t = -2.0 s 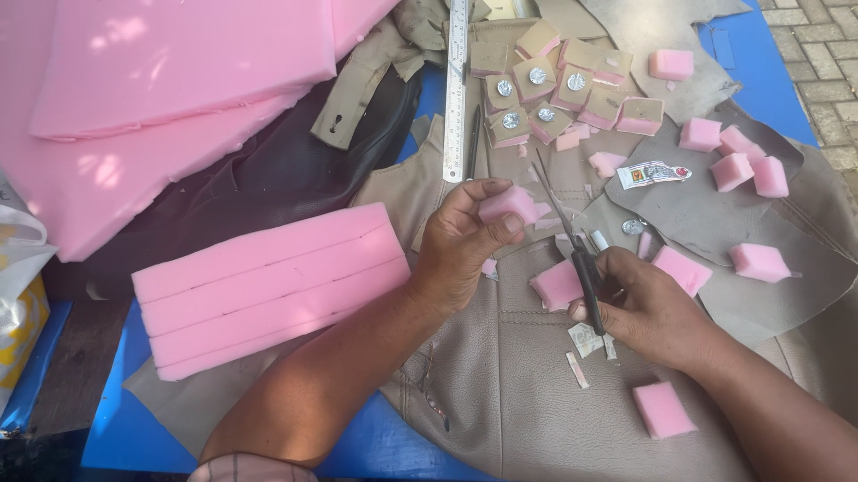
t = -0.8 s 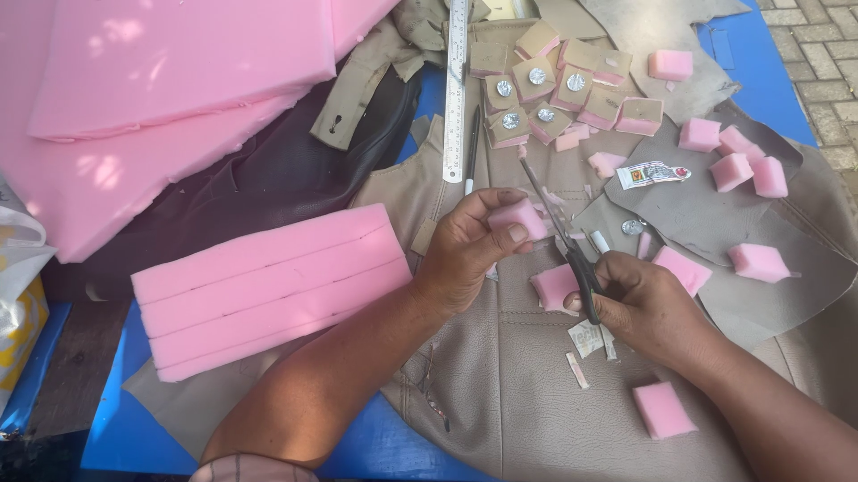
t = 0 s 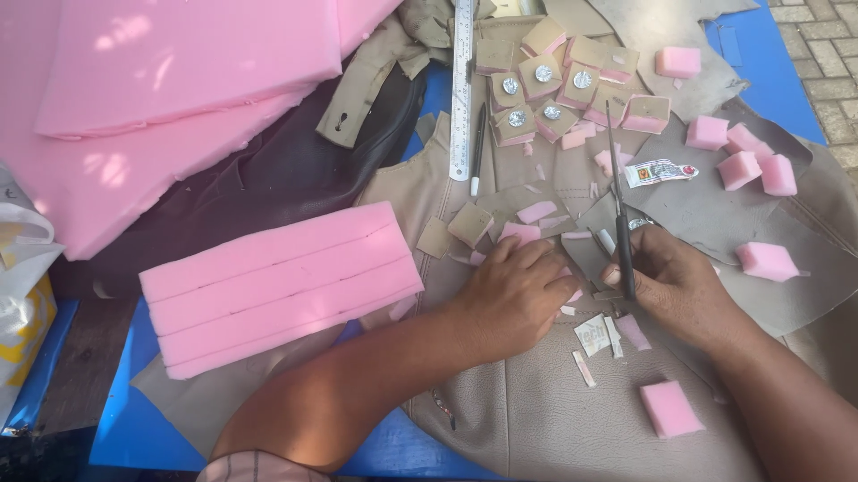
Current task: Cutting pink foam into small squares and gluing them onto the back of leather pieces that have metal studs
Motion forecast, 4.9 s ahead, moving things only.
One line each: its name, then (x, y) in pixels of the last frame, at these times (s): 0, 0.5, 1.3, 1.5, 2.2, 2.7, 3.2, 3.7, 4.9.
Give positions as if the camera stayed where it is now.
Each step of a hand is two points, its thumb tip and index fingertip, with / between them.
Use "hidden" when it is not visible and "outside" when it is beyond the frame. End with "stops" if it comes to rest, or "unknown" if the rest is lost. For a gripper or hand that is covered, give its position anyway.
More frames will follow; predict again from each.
black-handled scissors: (622, 221) (607, 234) (575, 249) (580, 247) (562, 254) (562, 250) (589, 241) (623, 219) (638, 232)
small pink foam block: (570, 289) (538, 248) (514, 219) (513, 210) (509, 211) (518, 222) (501, 212) (527, 237) (527, 237)
small pink foam block: (689, 267) (689, 267) (689, 267) (689, 267) (689, 267) (689, 267) (689, 267) (689, 267) (604, 303)
left hand: (558, 296)/(567, 287) (546, 269)/(535, 237) (523, 221)/(514, 178) (520, 219)/(514, 173) (516, 217)/(512, 179) (528, 229)/(524, 192) (498, 217)/(515, 178) (472, 191)/(482, 158) (595, 323)/(591, 252)
right hand: (606, 274)/(619, 267) (592, 287)/(604, 273) (575, 313)/(598, 286) (579, 312)/(601, 284) (565, 316)/(604, 295) (563, 321)/(602, 298) (582, 298)/(605, 287) (645, 285)/(661, 251) (630, 296)/(627, 258)

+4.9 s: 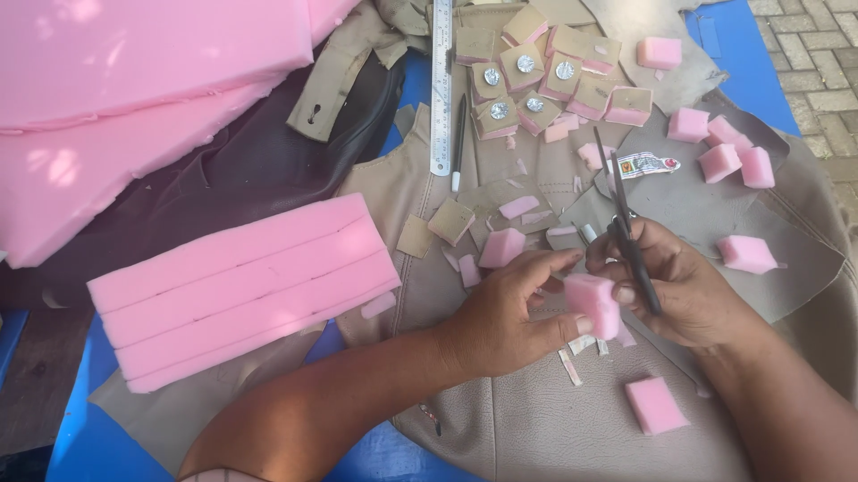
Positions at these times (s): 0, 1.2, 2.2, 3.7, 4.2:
black-handled scissors: (625, 230) (574, 256) (560, 251) (554, 258) (555, 261)
small pink foam block: (591, 304) (493, 215) (497, 220) (496, 233) (499, 241)
left hand: (583, 326)/(578, 251) (512, 222)/(505, 189) (512, 228)/(507, 194) (494, 222)/(516, 199) (495, 230)/(526, 204)
right hand: (618, 296)/(614, 256) (584, 316)/(603, 295) (573, 303)/(612, 299) (571, 324)/(596, 289) (567, 325)/(593, 287)

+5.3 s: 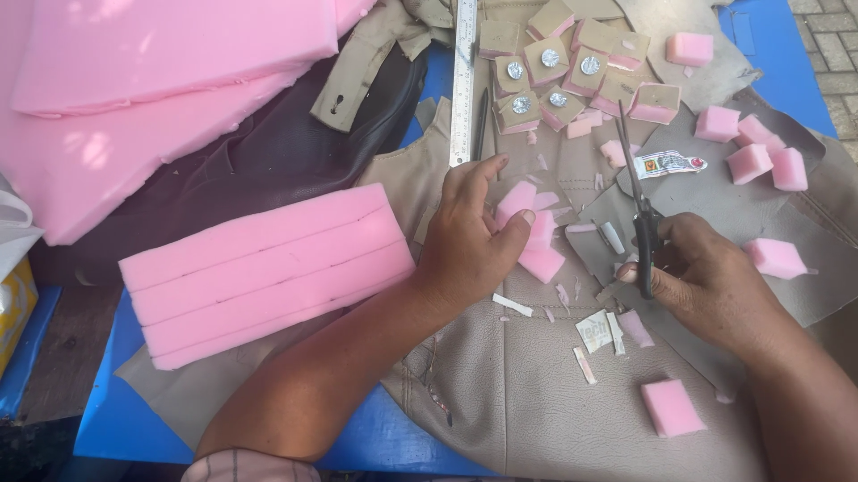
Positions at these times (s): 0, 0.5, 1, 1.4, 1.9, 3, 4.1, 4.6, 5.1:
black-handled scissors: (641, 210) (655, 200) (662, 194) (660, 203) (615, 226) (584, 249) (581, 253) stops
small pink foam block: (516, 204) (471, 170) stops
small pink foam block: (672, 407) (687, 404) (719, 410) (582, 257) (565, 241) (525, 222) (521, 220) (528, 228) (536, 239)
left hand: (522, 219)/(502, 159) (626, 459)/(687, 402) (684, 414)/(689, 395) (556, 248)/(557, 247) (568, 248)/(556, 225) (537, 235)/(551, 216) (526, 235)/(538, 215) (532, 245)/(561, 213) (537, 252)/(560, 230)
right hand: (623, 273)/(650, 257) (631, 254)/(635, 240) (636, 253)/(639, 242) (639, 266)/(610, 254) (592, 280)/(590, 275) (601, 315)/(638, 295) (600, 313)/(639, 296) (587, 321)/(619, 299) (592, 327)/(622, 298)

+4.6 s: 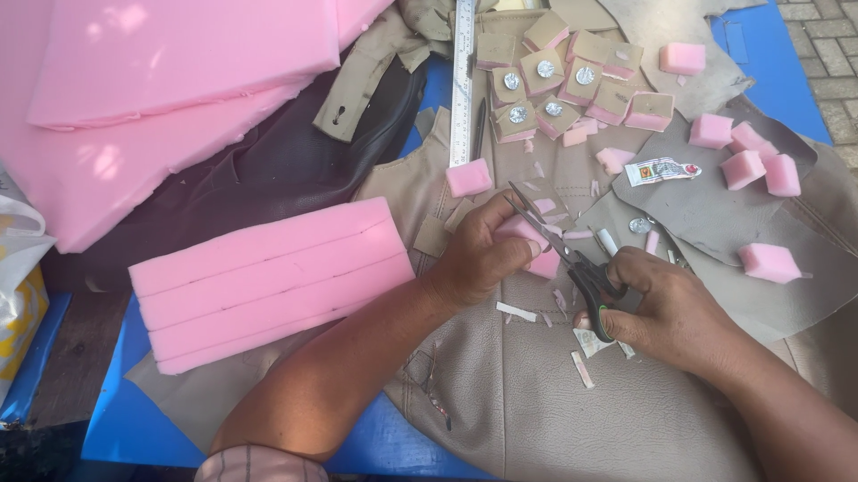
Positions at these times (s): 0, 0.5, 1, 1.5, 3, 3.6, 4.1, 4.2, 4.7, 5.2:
black-handled scissors: (568, 257) (573, 257) (600, 238) (589, 236) (568, 241) (586, 245) (568, 240) (567, 241) (574, 240) (567, 248)
small pink foam block: (523, 233) (530, 244) (534, 236) (538, 226) (516, 209) (524, 208) (524, 216) (524, 217) (520, 219) (510, 230)
left hand: (527, 250)/(555, 218) (532, 256)/(554, 234) (534, 252)/(538, 242) (543, 235)/(544, 210) (526, 213)/(522, 185) (515, 205)/(519, 171) (517, 204)/(527, 187) (515, 205)/(526, 186) (512, 207)/(522, 196) (503, 220)/(519, 204)
right hand: (583, 324)/(614, 303) (588, 330)/(617, 301) (598, 298)/(621, 293) (593, 296)/(625, 282) (598, 300)/(625, 287) (581, 307)/(611, 283) (578, 315)/(616, 278) (581, 311)/(623, 281) (606, 294)/(629, 283) (582, 321)/(611, 285)

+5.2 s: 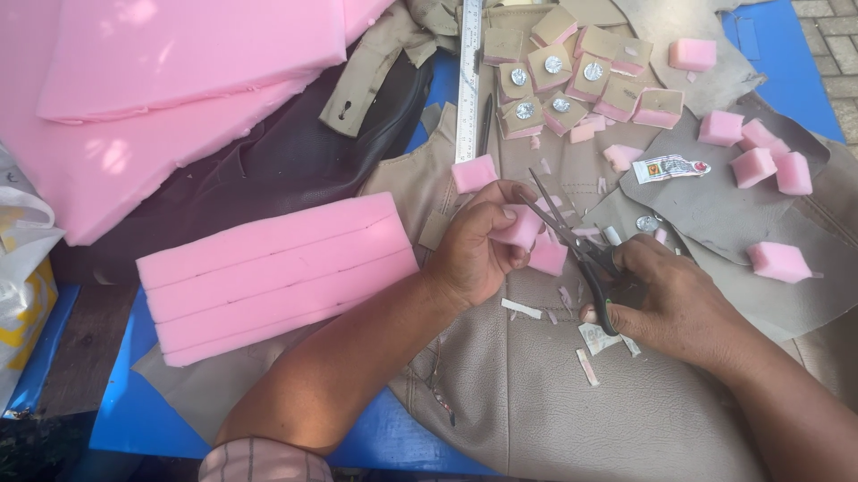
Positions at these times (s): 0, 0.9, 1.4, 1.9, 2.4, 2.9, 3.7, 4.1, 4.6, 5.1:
black-handled scissors: (575, 245) (574, 251) (586, 242) (573, 244) (621, 217) (669, 219) (668, 204) (623, 248) (599, 247) (590, 251)
small pink foam block: (517, 226) (516, 231) (518, 234) (526, 215) (527, 205) (509, 238) (486, 229) stops
small pink foam block: (780, 261) (780, 261) (780, 261) (780, 261) (780, 261) (717, 266) (618, 274) (557, 229) (530, 206) (532, 210)
rounded gray leather piece: (724, 202) (724, 202) (724, 202) (724, 202) (724, 202) (724, 202) (687, 192) stops
left hand: (511, 215)/(527, 200) (509, 223)/(528, 202) (507, 224)/(534, 199) (511, 226)/(521, 188) (522, 198)/(523, 188) (514, 207)/(525, 171) (619, 329)/(613, 250) (568, 244)/(561, 189) (542, 218)/(540, 187) (545, 229)/(539, 197)
right hand: (589, 318)/(619, 282) (586, 320)/(617, 277) (596, 300)/(627, 283) (587, 315)/(616, 285) (616, 281)/(640, 265) (715, 264)/(740, 220) (642, 263)/(656, 235) (618, 311)/(620, 280) (608, 321)/(628, 286) (605, 322)/(624, 288)

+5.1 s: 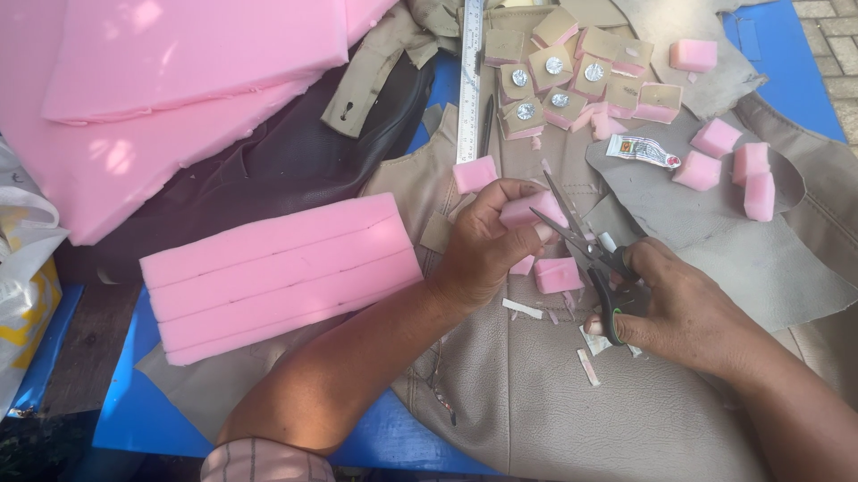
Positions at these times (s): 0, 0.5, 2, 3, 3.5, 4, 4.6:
black-handled scissors: (591, 253) (584, 252) (618, 232) (643, 222) (702, 156) (559, 282) (530, 246)
small pink foam block: (534, 212) (530, 213) (527, 217) (531, 201) (546, 242) hidden hidden
left hand: (546, 231)/(541, 199) (546, 224)/(538, 200) (527, 225)/(536, 196) (527, 220)/(534, 181) (555, 253)/(569, 220) (610, 306)/(605, 243) (553, 251)/(570, 241)
right hand: (607, 324)/(625, 290) (596, 326)/(624, 296) (606, 297)/(615, 283) (618, 283)/(642, 258) (721, 217)/(717, 198) (571, 309)/(598, 302) (665, 202)/(697, 162)

